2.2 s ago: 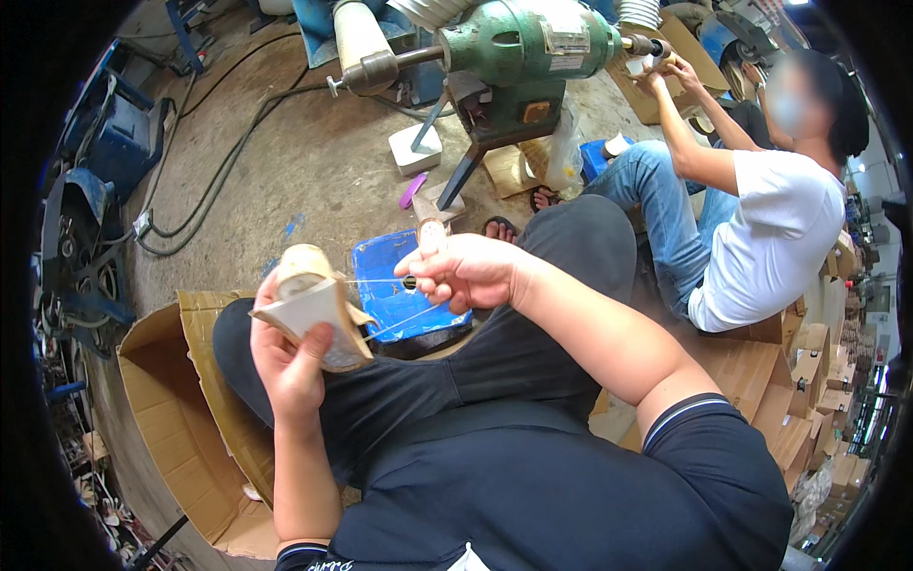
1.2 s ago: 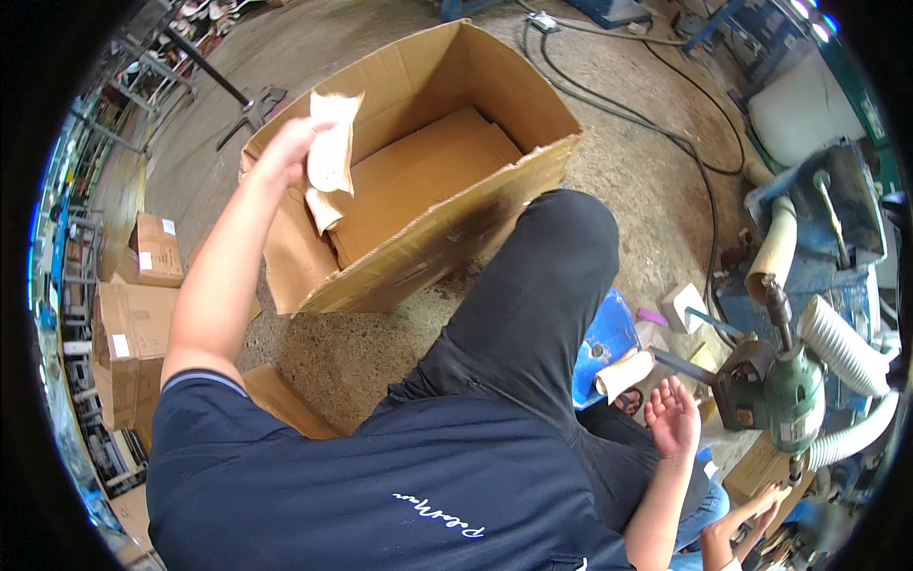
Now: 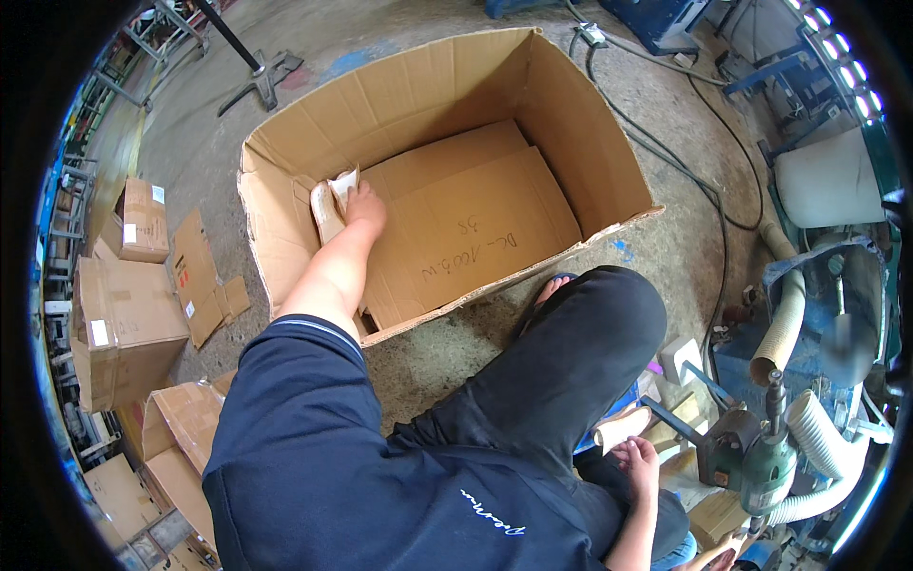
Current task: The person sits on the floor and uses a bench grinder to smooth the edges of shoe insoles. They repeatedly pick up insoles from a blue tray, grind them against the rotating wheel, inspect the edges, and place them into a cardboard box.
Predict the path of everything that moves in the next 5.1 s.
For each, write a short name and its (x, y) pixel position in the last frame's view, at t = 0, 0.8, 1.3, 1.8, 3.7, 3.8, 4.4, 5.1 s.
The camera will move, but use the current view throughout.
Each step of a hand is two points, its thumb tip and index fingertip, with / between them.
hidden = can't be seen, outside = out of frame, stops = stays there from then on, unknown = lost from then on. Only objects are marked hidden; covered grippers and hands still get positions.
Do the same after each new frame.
banded pair of white cork-edged insoles: (344, 191) (454, 270) stops
white cork-edged insole: (622, 427) (604, 421) (645, 400) (666, 404) (646, 378) (650, 380) (709, 375) (729, 395)
white perforated cork-edged insole: (623, 433) (599, 424) (638, 415) (657, 423) (593, 385) (595, 389) (649, 405) (649, 405)
left hand: (376, 213)/(371, 205) (690, 317)/(703, 285) (677, 398)/(653, 378) (698, 387)/(685, 396) (695, 353)/(670, 382) (698, 351)/(674, 385) (734, 340)/(733, 364) (753, 356)/(754, 376)
right hand: (631, 441)/(628, 438) (616, 404)/(629, 418) (648, 405)/(660, 407) (672, 431)/(685, 421) (618, 393)/(628, 376) (626, 394)/(638, 381) (710, 400)/(719, 378) (735, 427)/(739, 384)

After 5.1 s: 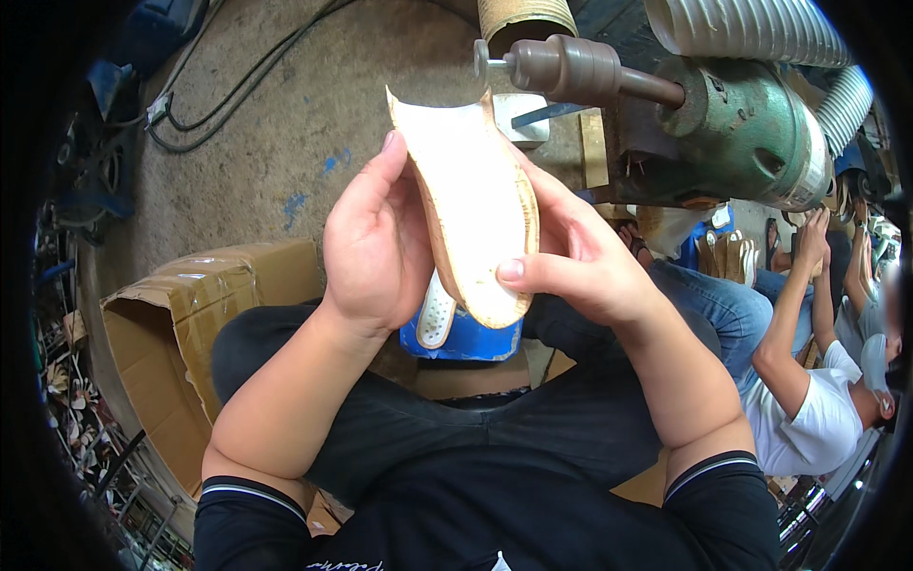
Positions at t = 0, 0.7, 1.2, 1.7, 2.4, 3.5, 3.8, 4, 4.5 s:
white cork-edged insole: (469, 204) (450, 225) (370, 259) (403, 320) (427, 440) (404, 310) (400, 305) (401, 298) (445, 348)
white perforated cork-edged insole: (435, 314) (435, 314) (439, 285) (439, 319) (437, 436) (406, 304) (402, 301) (405, 297) (449, 348)
left hand: (382, 138)/(456, 125) (422, 167)/(465, 169) (338, 223)/(361, 213) (371, 283)/(408, 261) (399, 331)/(491, 346) (408, 309)/(405, 268) (407, 305)/(403, 267) (406, 293)/(400, 262) (465, 328)/(445, 284)
right hand: (506, 278)/(479, 150) (469, 269)/(453, 224) (412, 310)/(473, 266) (420, 363)/(464, 276) (491, 416)/(421, 435) (479, 262)/(484, 255) (469, 254)/(476, 248) (462, 278)/(467, 283) (471, 356)/(481, 340)

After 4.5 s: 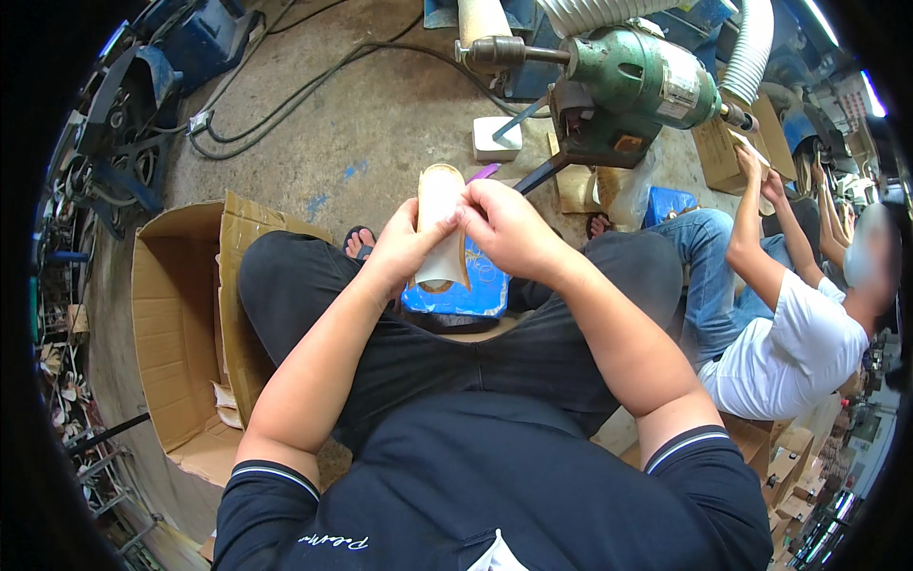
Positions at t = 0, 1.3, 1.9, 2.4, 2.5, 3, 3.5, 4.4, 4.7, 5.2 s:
white cork-edged insole: (439, 233) (224, 320) (249, 368) hidden hidden hidden hidden (217, 351) (217, 351) hidden
white perforated cork-edged insole: (442, 228) (201, 325) (244, 365) hidden hidden hidden hidden (216, 346) (216, 346) hidden
white cork-edged insole: hidden hidden hidden hidden hidden (593, 338) (590, 336) (451, 217) (447, 245) (460, 148)
white perforated cork-edged insole: hidden hidden hidden hidden hidden (591, 342) (589, 340) (451, 230) (432, 254) (434, 209)
left hand: (454, 212)/(441, 208) (165, 350)/(172, 309) (228, 368)/(232, 371) (244, 361)/(244, 364) (232, 346)/(224, 350) (237, 189)/(233, 167) (411, 281)/(418, 257) (402, 197)/(383, 192) (412, 193)/(392, 191) (432, 98)/(468, 113)
right hand: (457, 213)/(466, 211) (425, 244)/(399, 256) (516, 243)/(500, 247) (491, 264)/(486, 265) (538, 256)/(530, 251) (603, 349)/(593, 357) (574, 322)/(579, 347) (432, 232)/(464, 224) (434, 270)/(460, 263) (447, 136)/(464, 130)

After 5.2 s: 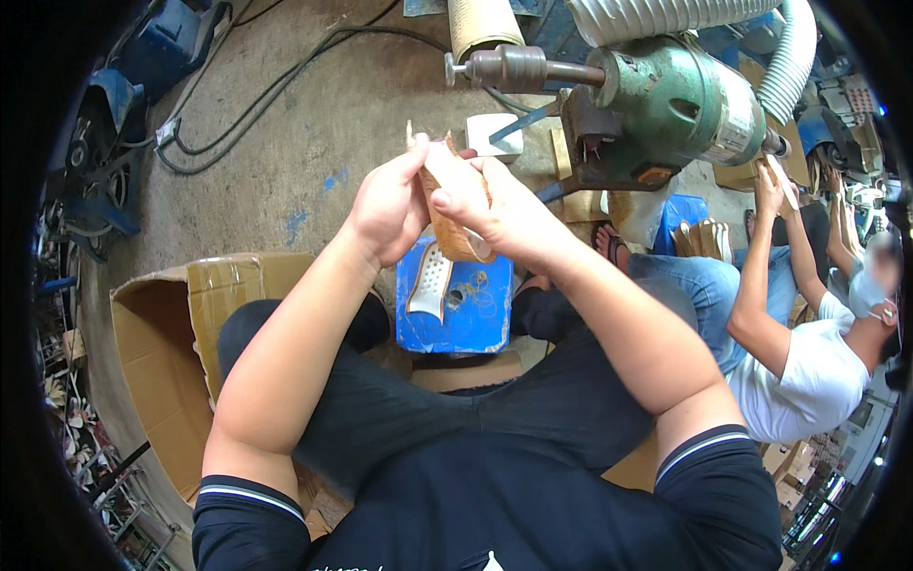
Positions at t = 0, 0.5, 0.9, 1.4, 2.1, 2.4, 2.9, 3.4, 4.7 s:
white cork-edged insole: (455, 200) (445, 172) (450, 168) (451, 158) (446, 139) (439, 133) (435, 122) (428, 150) (448, 147)
left hand: (416, 132)/(464, 147) (385, 114)/(452, 107) (379, 114)/(453, 104) (379, 108)/(450, 99) (380, 93)/(444, 79) (379, 89)/(439, 78) (376, 76)/(431, 69) (381, 102)/(434, 99) (377, 102)/(436, 94)
right hand: (438, 194)/(459, 166) (466, 178)/(451, 130) (470, 168)/(455, 125) (468, 162)/(451, 123) (462, 139)/(445, 107) (455, 138)/(437, 110) (450, 119)/(432, 115) (441, 152)/(429, 124) (465, 152)/(442, 134)

